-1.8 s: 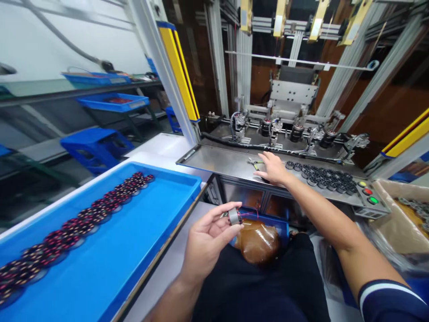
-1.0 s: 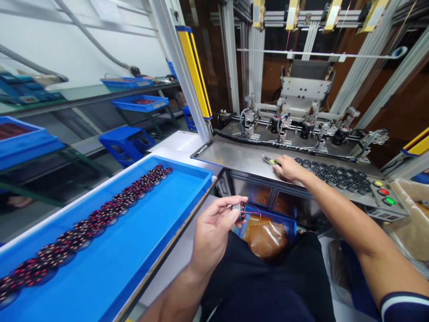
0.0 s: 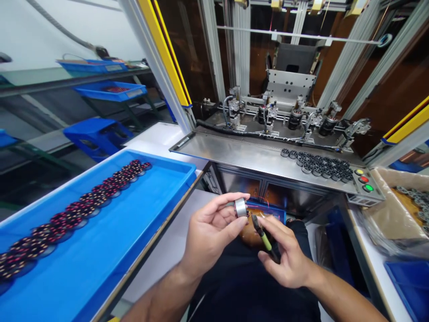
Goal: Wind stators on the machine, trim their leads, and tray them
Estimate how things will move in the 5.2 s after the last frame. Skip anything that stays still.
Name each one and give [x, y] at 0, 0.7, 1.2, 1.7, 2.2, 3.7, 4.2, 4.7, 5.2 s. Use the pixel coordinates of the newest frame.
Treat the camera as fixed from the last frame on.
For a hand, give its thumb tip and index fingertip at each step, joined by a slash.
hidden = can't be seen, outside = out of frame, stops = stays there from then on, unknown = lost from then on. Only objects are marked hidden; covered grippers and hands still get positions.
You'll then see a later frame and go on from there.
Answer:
green and black wire cutters: [264, 238] [263, 239] [261, 237] [260, 239] [260, 235] [272, 241] [269, 241] [269, 240] [281, 225]
left hand: [248, 217]/[244, 196] [236, 213]/[236, 200] [237, 214]/[238, 206] [236, 214]/[238, 206] [238, 221]/[240, 212] [237, 216]/[234, 205] [235, 221]/[230, 208] [236, 221]/[232, 208] [233, 216]/[231, 209]
right hand: [262, 254]/[256, 218] [268, 253]/[254, 221] [265, 251]/[254, 217] [264, 253]/[254, 221] [264, 249]/[253, 214] [285, 273]/[264, 227] [277, 273]/[252, 232] [278, 275]/[253, 233] [282, 251]/[272, 218]

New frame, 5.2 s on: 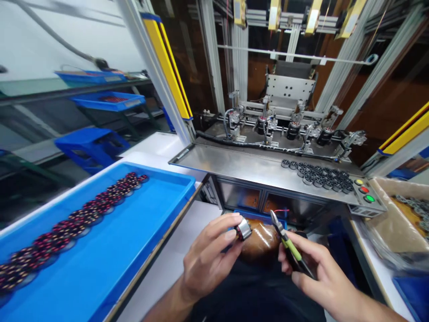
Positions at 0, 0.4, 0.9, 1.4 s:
wound stator with red wire: [243, 230] [231, 232] [194, 235] [167, 250]
green and black wire cutters: [288, 244] [298, 246] [288, 229] [280, 216]
left hand: [239, 236]/[239, 233] [229, 238]/[229, 237] [179, 244]/[198, 203] [147, 273]/[163, 222]
right hand: [291, 274]/[279, 236] [302, 274]/[289, 238] unknown

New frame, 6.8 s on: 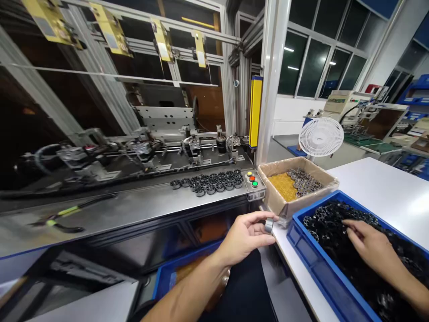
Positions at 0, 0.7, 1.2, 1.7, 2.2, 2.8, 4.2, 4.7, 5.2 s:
silver stator core: [269, 226] [336, 267] [327, 264] [323, 264] [321, 261] [321, 266] [312, 258] [323, 267] [319, 266]
black plastic end cap: hidden [348, 272] [338, 269] [332, 269] [330, 266] [328, 272] [306, 256] [317, 264] [313, 263]
black plastic end cap: hidden hidden hidden hidden hidden hidden [336, 247] [334, 271] [329, 269]
left hand: [278, 244]/[277, 217] [352, 300]/[344, 256] [347, 305]/[333, 253] [340, 296]/[331, 254] [339, 299]/[330, 253] [336, 300]/[329, 255] [323, 278]/[321, 246] [342, 297]/[333, 256] [338, 300]/[330, 255]
right hand: [346, 228]/[341, 224] [354, 271]/[348, 261] [345, 278]/[342, 263] [337, 279]/[336, 258] [336, 276]/[333, 260] [332, 284]/[330, 263] [342, 246]/[335, 237] [344, 280]/[336, 260] [332, 280]/[328, 262]

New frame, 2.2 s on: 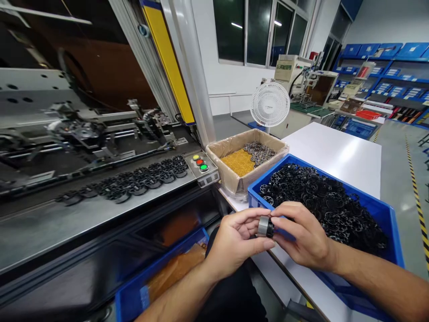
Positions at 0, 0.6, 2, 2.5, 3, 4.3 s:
silver stator core: [263, 226] [262, 231] [257, 225] [266, 230] [263, 230] [242, 237]
black plastic end cap: [270, 228] [269, 234] [251, 225] [260, 230] [257, 230] [236, 239]
black plastic end cap: hidden hidden [280, 206] [272, 232] [269, 232] [248, 235]
left hand: [278, 254]/[271, 215] [275, 256]/[270, 217] [268, 240]/[265, 211] [280, 251]/[276, 216] [278, 255]/[274, 216] [236, 247]/[238, 226]
right hand: [277, 234]/[271, 222] [274, 242]/[269, 225] [285, 204]/[279, 198] [283, 234]/[272, 222] [274, 239]/[265, 226] [275, 241]/[264, 225]

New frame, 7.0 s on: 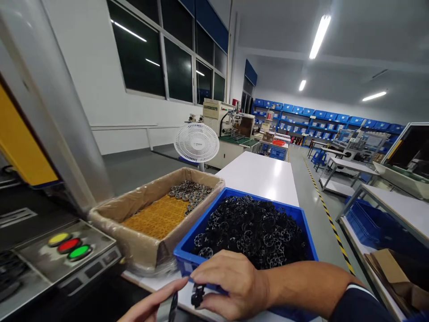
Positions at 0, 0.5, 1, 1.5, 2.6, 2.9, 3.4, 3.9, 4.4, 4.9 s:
silver stator core: hidden hidden hidden [187, 279] [187, 288] [188, 288] [186, 286] [191, 283] [170, 284] [180, 292]
black plastic end cap: [198, 294] [203, 281] [200, 284] [200, 281] [195, 285] [195, 285] [193, 285] [195, 289] [170, 292] [172, 298]
right hand: outside/[186, 288] [195, 308]/[200, 269] [201, 295]/[199, 266] [207, 283]/[198, 267] [201, 294]/[193, 276] [201, 292]/[192, 276] [201, 292]/[189, 279] [195, 304]/[191, 264] [225, 233]/[227, 233] [217, 248]/[215, 244]

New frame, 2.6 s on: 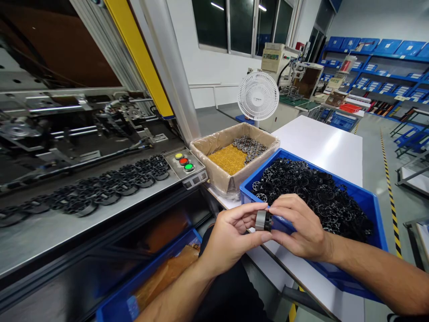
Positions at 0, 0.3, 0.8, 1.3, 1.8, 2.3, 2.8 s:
silver stator core: [261, 220] [260, 220] [259, 218] [260, 217] [243, 210] [253, 220] [260, 226]
black plastic end cap: [268, 221] [267, 221] [266, 220] [264, 223] [243, 215] [247, 220] [254, 226]
black plastic end cap: hidden hidden hidden hidden hidden [279, 195] [267, 226]
left hand: [274, 240]/[269, 207] [273, 239]/[268, 207] [272, 237]/[267, 206] [270, 228]/[272, 205] [251, 212]/[251, 205] [267, 241]/[262, 205] [274, 251]/[267, 212]
right hand: [271, 230]/[268, 214] [271, 228]/[267, 214] [271, 228]/[265, 215] [265, 234]/[263, 203] [282, 189]/[283, 190] [280, 199]/[280, 195] [272, 232]/[268, 230]

